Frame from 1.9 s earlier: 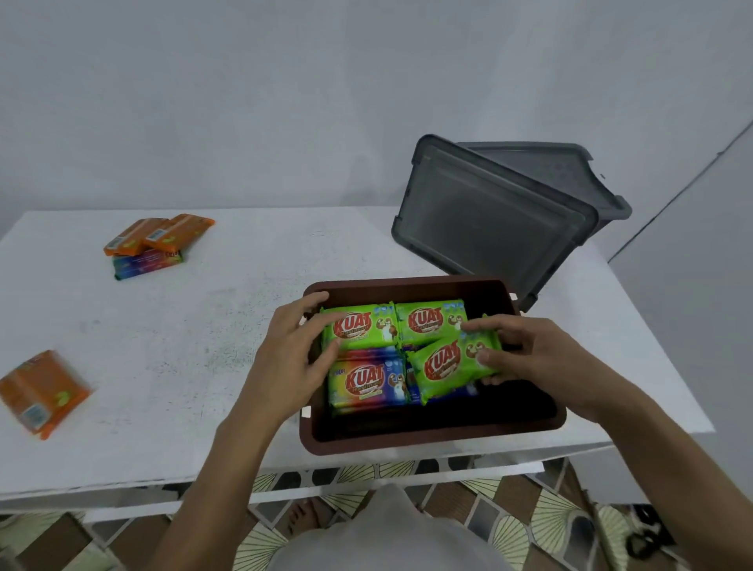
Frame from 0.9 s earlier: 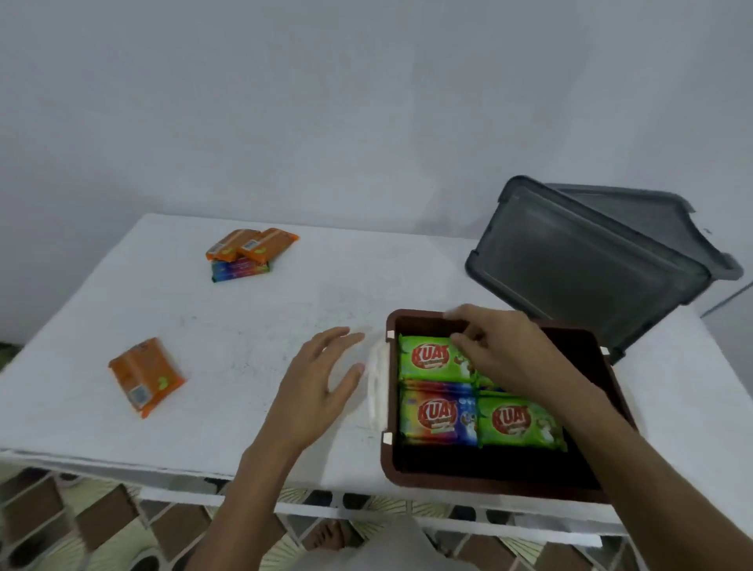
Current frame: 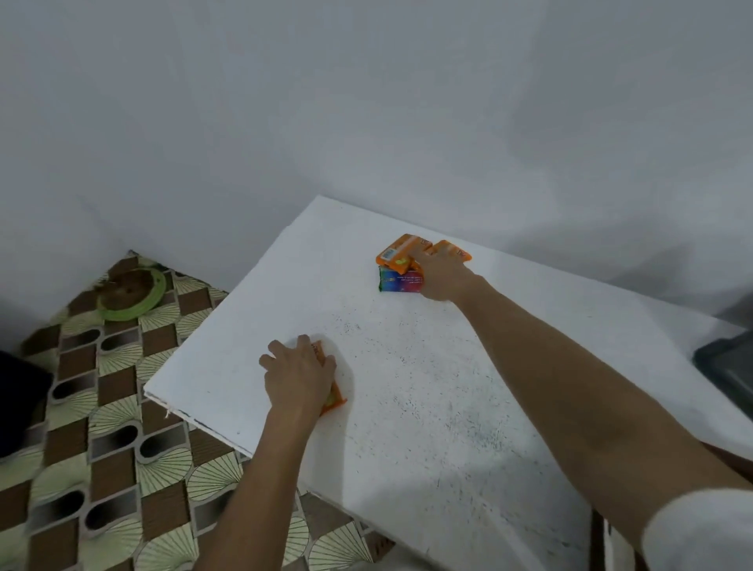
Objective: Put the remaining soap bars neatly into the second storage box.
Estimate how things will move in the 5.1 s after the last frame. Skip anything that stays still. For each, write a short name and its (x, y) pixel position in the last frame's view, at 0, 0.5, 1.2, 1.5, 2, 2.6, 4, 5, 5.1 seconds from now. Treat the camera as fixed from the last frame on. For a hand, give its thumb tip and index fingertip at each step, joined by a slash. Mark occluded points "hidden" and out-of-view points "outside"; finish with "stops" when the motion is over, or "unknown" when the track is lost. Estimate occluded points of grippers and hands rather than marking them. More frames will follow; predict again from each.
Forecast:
orange soap bar: (328, 384) (361, 376) (671, 434) (737, 486) (742, 491) outside outside stops
orange soap bar: (448, 251) (448, 269) outside outside outside outside stops
rainbow soap bar: (401, 280) (401, 280) (401, 280) (401, 280) (401, 280) (401, 280) (401, 280) (417, 285) (428, 286)
left hand: (329, 353)/(303, 346) (378, 354)/(357, 324) (594, 428)/(608, 367) (650, 472)/(664, 418) (655, 473)/(676, 424) outside (481, 389)/(486, 370) (408, 265)/(393, 244) (406, 260)/(393, 243)
right hand: (422, 287)/(412, 255) (462, 274)/(452, 260) outside outside outside/(706, 549) outside (620, 391)/(607, 368) (423, 307)/(426, 262) (434, 310)/(435, 257)

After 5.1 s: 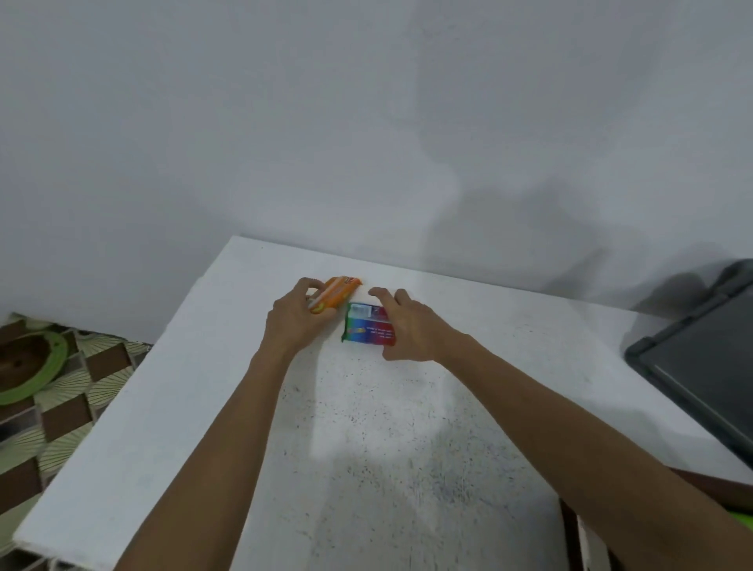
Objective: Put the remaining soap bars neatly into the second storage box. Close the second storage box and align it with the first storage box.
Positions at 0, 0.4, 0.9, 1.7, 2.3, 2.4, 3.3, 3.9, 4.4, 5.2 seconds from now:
orange soap bar: (334, 293) (365, 318) (527, 410) (629, 520) outside outside outside outside outside hidden
rainbow soap bar: (369, 325) (471, 326) (735, 487) outside outside outside outside outside outside hidden
gray box lid: (704, 367) (704, 367) (704, 367) (704, 367) (704, 367) (704, 367) (704, 367) (703, 358) (684, 347) (600, 484)
brown storage box: (665, 527) (665, 527) (665, 527) (665, 527) (665, 527) (665, 527) outside outside stops
left hand: (341, 304)/(324, 285) (385, 344)/(344, 282) (563, 469)/(501, 361) outside/(618, 474) outside outside/(745, 549) outside/(744, 526) (742, 333)/(691, 329) (721, 305)/(699, 338) outside/(640, 528)
right hand: (379, 353)/(372, 294) (457, 352)/(472, 304) (730, 526)/(752, 447) outside outside outside outside outside outside outside

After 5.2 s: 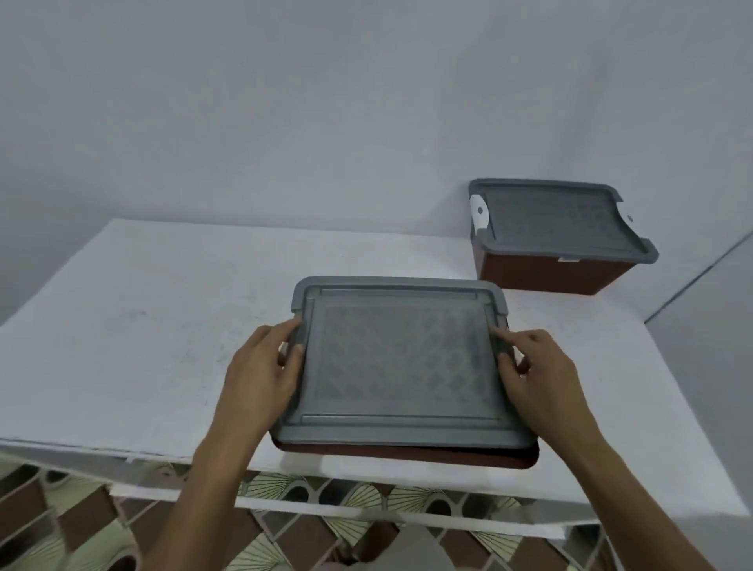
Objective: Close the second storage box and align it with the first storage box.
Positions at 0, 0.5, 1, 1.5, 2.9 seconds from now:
gray box lid: (400, 363) (401, 377) (400, 376) (395, 376) (591, 321)
left hand: (298, 344)/(299, 317) (304, 356)/(303, 359) (315, 372)/(292, 324) (328, 383)/(297, 324) (557, 319)/(503, 270)
right hand: (502, 354)/(495, 328) (507, 373)/(518, 345) (503, 382)/(518, 348) (472, 384)/(507, 344) (652, 323)/(654, 297)

